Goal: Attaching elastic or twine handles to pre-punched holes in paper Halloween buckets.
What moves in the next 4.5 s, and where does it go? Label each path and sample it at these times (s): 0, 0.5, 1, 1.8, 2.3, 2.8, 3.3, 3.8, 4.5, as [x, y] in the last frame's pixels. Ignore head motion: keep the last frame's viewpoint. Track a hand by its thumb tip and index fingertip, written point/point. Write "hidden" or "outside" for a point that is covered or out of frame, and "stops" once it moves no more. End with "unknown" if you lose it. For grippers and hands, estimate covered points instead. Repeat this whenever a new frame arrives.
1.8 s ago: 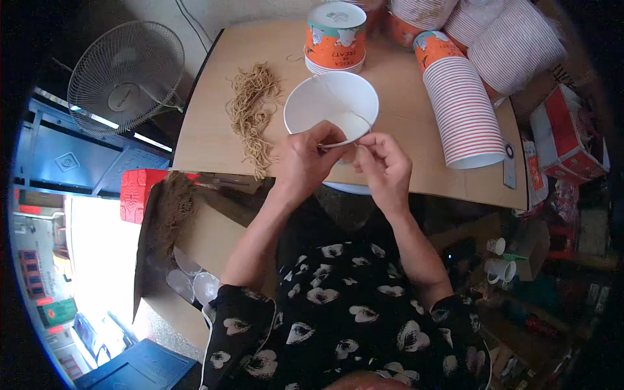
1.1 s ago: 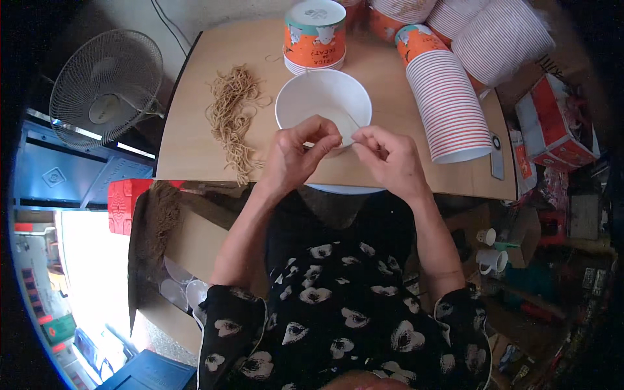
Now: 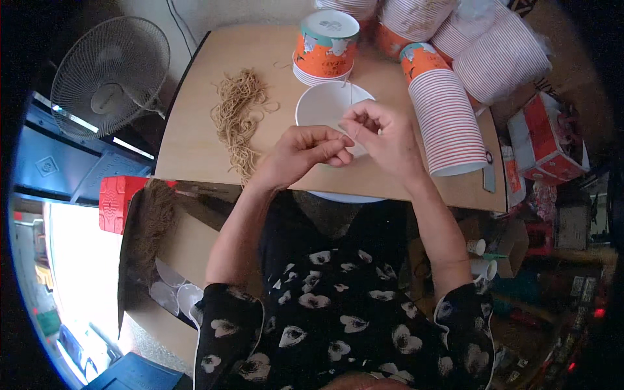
orange paper Halloween bucket: [333, 115] [340, 119] [342, 115] [351, 122] [354, 123] [359, 126] [359, 126] [359, 123] [357, 119]
piece of tan twine: [346, 125] [349, 130] [343, 122] [345, 124] [347, 126] [349, 130] [349, 130] [355, 139] [358, 125]
left hand: [342, 145]/[350, 148] [334, 131]/[344, 130] [332, 133]/[342, 129] [336, 130]/[342, 127] [339, 130]/[343, 127] [343, 129]/[345, 126] [344, 129]/[345, 127] [347, 136]/[348, 131] [355, 118]/[358, 129]
right hand: [346, 127]/[346, 123] [366, 137]/[360, 134] [339, 149]/[339, 149] [352, 171]/[350, 165] [356, 165]/[353, 158] [359, 173]/[355, 168] [348, 174]/[346, 163] [359, 140]/[360, 141] [365, 137]/[371, 131]

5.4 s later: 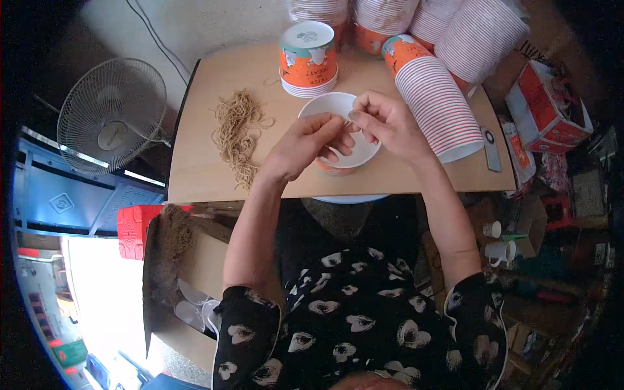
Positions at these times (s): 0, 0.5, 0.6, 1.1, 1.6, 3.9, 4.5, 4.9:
left hand: [341, 119]/[350, 135] [337, 117]/[341, 131] [335, 116]/[339, 130] [336, 120]/[340, 130] [338, 134]/[340, 133] [329, 136]/[332, 131] [340, 141]/[341, 135] [339, 140]/[341, 137]
right hand: [353, 116]/[356, 119] [363, 113]/[358, 119] [364, 108]/[358, 116] [360, 115]/[358, 118] [351, 113]/[349, 117] [343, 141]/[345, 134] [349, 137]/[346, 136] [350, 137]/[345, 135]

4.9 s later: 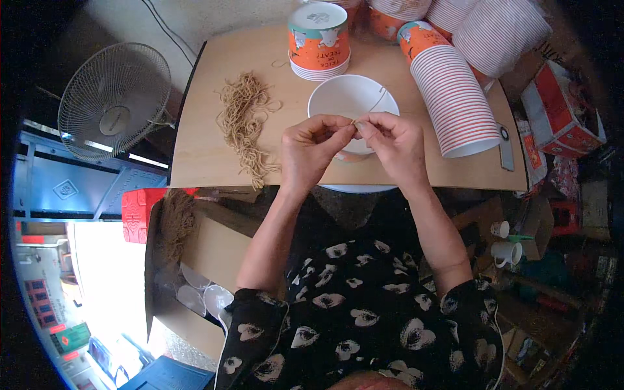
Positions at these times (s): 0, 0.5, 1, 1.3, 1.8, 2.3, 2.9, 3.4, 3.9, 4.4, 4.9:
orange paper Halloween bucket: [353, 111] [353, 111] [352, 118] [351, 118] [355, 125] [358, 125] stops
piece of tan twine: [356, 120] [356, 125] [355, 128] [355, 127] [358, 125] [361, 123] [365, 125] [364, 125] [367, 121] [370, 121] [396, 117]
left hand: [349, 128]/[351, 124] [346, 129]/[349, 127] [350, 131]/[349, 125] [350, 132]/[347, 128] [354, 130]/[351, 126] [356, 131]/[347, 121] [355, 132]/[345, 117] [353, 131]/[346, 111] [351, 134]/[347, 105] [362, 130]/[360, 127] [327, 149]/[326, 146]
right hand: [361, 125]/[356, 122] [367, 120]/[364, 113] [359, 124]/[355, 122] [359, 128]/[357, 127] [366, 124]/[366, 126] [366, 122]/[359, 123] [372, 120]/[365, 120] [367, 120]/[363, 123] [371, 114]/[368, 119] [372, 124]/[369, 118] [400, 118]/[398, 118]

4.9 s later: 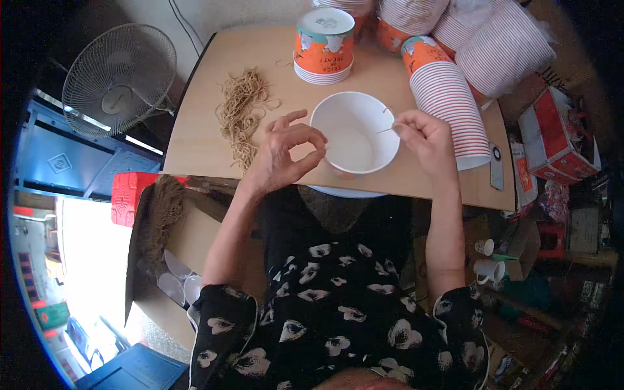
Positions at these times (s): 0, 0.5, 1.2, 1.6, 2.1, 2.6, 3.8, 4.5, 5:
orange paper Halloween bucket: [355, 134] [356, 132] [363, 131] [383, 153] [390, 128] [345, 6] [316, 37] [322, 38] [322, 38]
piece of tan twine: [390, 126] [403, 125] [416, 122] [412, 116] hidden hidden hidden hidden hidden
left hand: [319, 151]/[319, 147] [332, 171]/[337, 139] [338, 168]/[339, 153] [388, 190]/[397, 138] [361, 106]/[371, 98] outside [294, 79]/[286, 67] [461, 156]/[462, 151] [461, 161]/[460, 152]
right hand: [393, 128]/[392, 127] [419, 116]/[414, 120] [437, 110]/[431, 116] [415, 91]/[413, 98] [420, 42]/[418, 46] [348, 24]/outside [313, 53]/[344, 19] [466, 159]/[460, 152] [470, 159]/[463, 155]

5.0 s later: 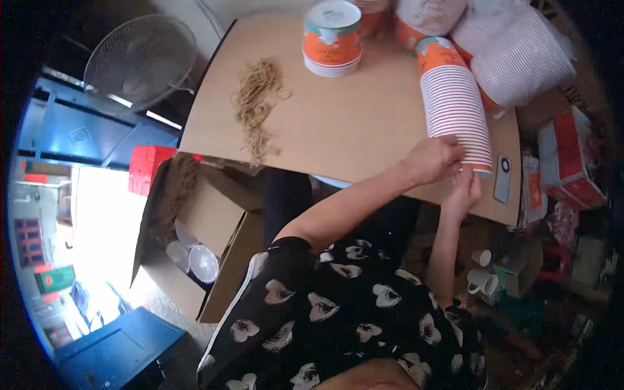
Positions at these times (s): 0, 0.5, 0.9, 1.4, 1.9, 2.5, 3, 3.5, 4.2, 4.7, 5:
orange paper Halloween bucket: [470, 170] [419, 174] [342, 104] [344, 104] [344, 104] [344, 104] [344, 104] [344, 104] [344, 104] [361, 143] [345, 153]
piece of tan twine: hidden hidden hidden hidden [279, 145] [380, 220] [372, 192] [379, 189] [379, 186] [403, 135] [365, 135]
left hand: [458, 167]/[457, 158] [369, 167]/[371, 162] [265, 139]/[269, 133] [269, 137]/[268, 134] [273, 131]/[273, 118] [273, 130]/[274, 113] [360, 194]/[363, 178] [371, 196]/[372, 189] [364, 153]/[366, 126] [328, 146]/[335, 142] [309, 155]/[317, 149]
right hand: [470, 166]/[464, 161] [434, 214]/[438, 208] [349, 140]/[345, 131] [299, 146]/[296, 135] [278, 145]/[280, 142] [442, 254]/[435, 241] [423, 191]/[413, 184] [387, 187]/[383, 177] [390, 189]/[385, 193] [408, 148]/[407, 143] [371, 144]/[371, 142]

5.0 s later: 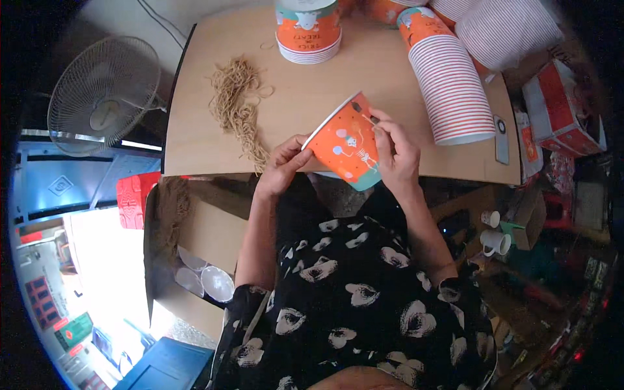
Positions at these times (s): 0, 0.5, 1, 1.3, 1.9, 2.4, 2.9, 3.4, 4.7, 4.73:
orange paper Halloween bucket: [348, 142] [342, 147] [341, 149] [341, 149] [339, 149] [334, 148] [320, 111] stops
piece of tan twine: [370, 121] [364, 134] [373, 146] [373, 150] [366, 153] [356, 143] [340, 137] [343, 136] stops
left hand: [310, 152]/[318, 144] [312, 152]/[322, 131] [314, 150]/[323, 131] [315, 145]/[325, 134] [318, 138]/[322, 137] [328, 152]/[324, 132] [322, 142]/[320, 129] [330, 146]/[327, 135] [337, 147]/[337, 137] [337, 148]/[337, 137]
right hand: [378, 130]/[378, 127] [363, 145]/[364, 139] [357, 152]/[358, 147] [351, 159]/[355, 150] [345, 161]/[350, 154] [363, 153]/[364, 148] [345, 146]/[352, 151] [346, 145]/[355, 152] [346, 153]/[360, 158] [346, 153]/[359, 158]

